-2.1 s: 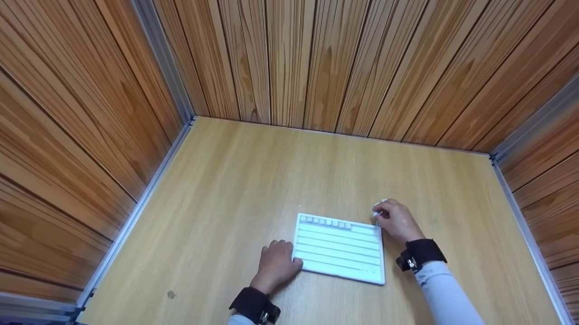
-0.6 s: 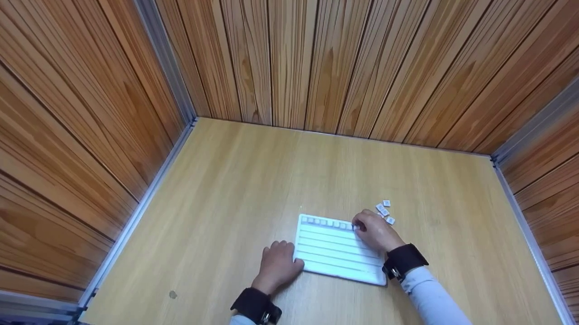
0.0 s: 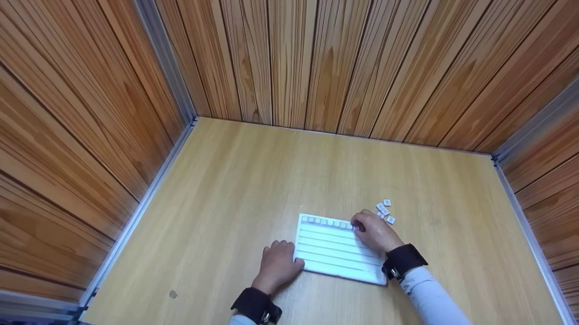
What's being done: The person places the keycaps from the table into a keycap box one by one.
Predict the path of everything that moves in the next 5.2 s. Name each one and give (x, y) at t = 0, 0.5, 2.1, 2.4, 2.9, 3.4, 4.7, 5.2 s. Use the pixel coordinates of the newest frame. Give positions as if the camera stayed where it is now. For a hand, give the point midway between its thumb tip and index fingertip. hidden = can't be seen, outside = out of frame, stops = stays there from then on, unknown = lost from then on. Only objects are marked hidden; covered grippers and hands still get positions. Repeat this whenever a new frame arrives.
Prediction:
white keycap: (391, 219) (391, 219) (390, 219) (391, 219) (391, 220) (391, 221) (373, 218) (366, 224)
right hand: (358, 229) (359, 227) (391, 219) (393, 220) (391, 224) (387, 220) (375, 220) (369, 226)

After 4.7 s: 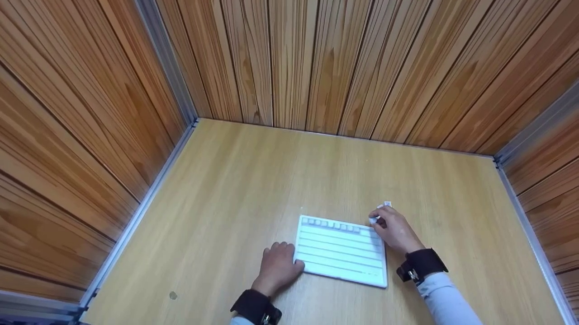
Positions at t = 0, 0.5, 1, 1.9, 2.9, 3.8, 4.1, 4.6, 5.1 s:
white keycap: (374, 220) (367, 226) (364, 229) stops
right hand: (376, 222) (370, 228) (366, 231) (365, 233) (375, 222) (386, 227) stops

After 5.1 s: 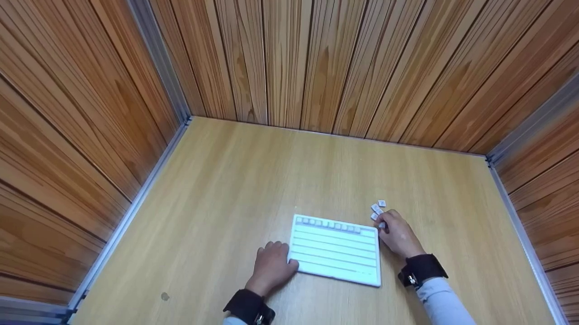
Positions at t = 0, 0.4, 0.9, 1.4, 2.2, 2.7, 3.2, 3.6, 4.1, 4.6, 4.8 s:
white keycap: (382, 225) (379, 223) (375, 223) (370, 227) (364, 230) stops
right hand: (382, 227) (380, 225) (377, 224) (372, 229) (366, 232) (367, 232) (369, 228) (381, 220) stops

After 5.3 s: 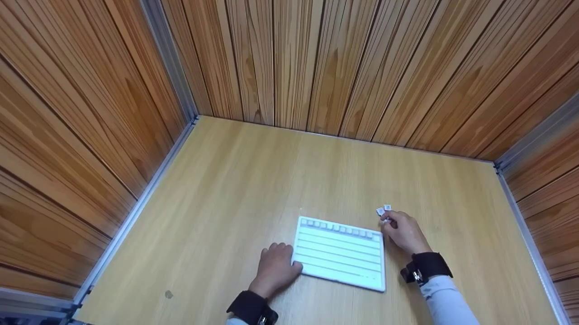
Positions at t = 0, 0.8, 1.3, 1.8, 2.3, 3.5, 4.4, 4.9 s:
white keycap: (387, 221) (380, 228) (376, 235) stops
right hand: (387, 223) (383, 229) (380, 236) unknown

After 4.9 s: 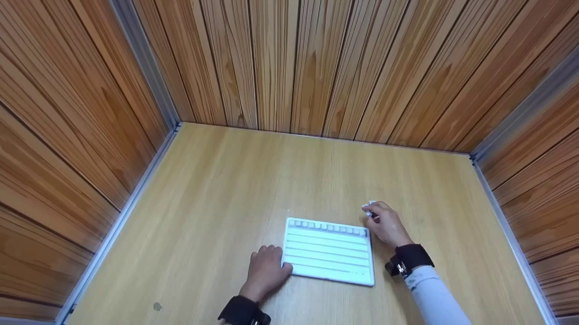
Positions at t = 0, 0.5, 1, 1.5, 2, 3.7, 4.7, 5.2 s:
white keycap: (369, 214) (358, 215) (337, 216) (314, 221) (295, 230) stops
right hand: (369, 214) (360, 216) (340, 218) (318, 223) (298, 231) (325, 216) (374, 206) (375, 208)

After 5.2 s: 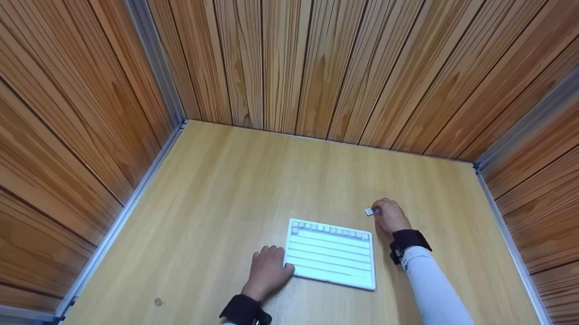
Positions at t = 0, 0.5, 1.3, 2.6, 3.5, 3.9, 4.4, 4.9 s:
white keycap: (376, 209) (378, 209) (352, 214) (301, 232) stops
right hand: (378, 213) (378, 210) (354, 216) (304, 233) (329, 216) (370, 209) (372, 214) (367, 210)

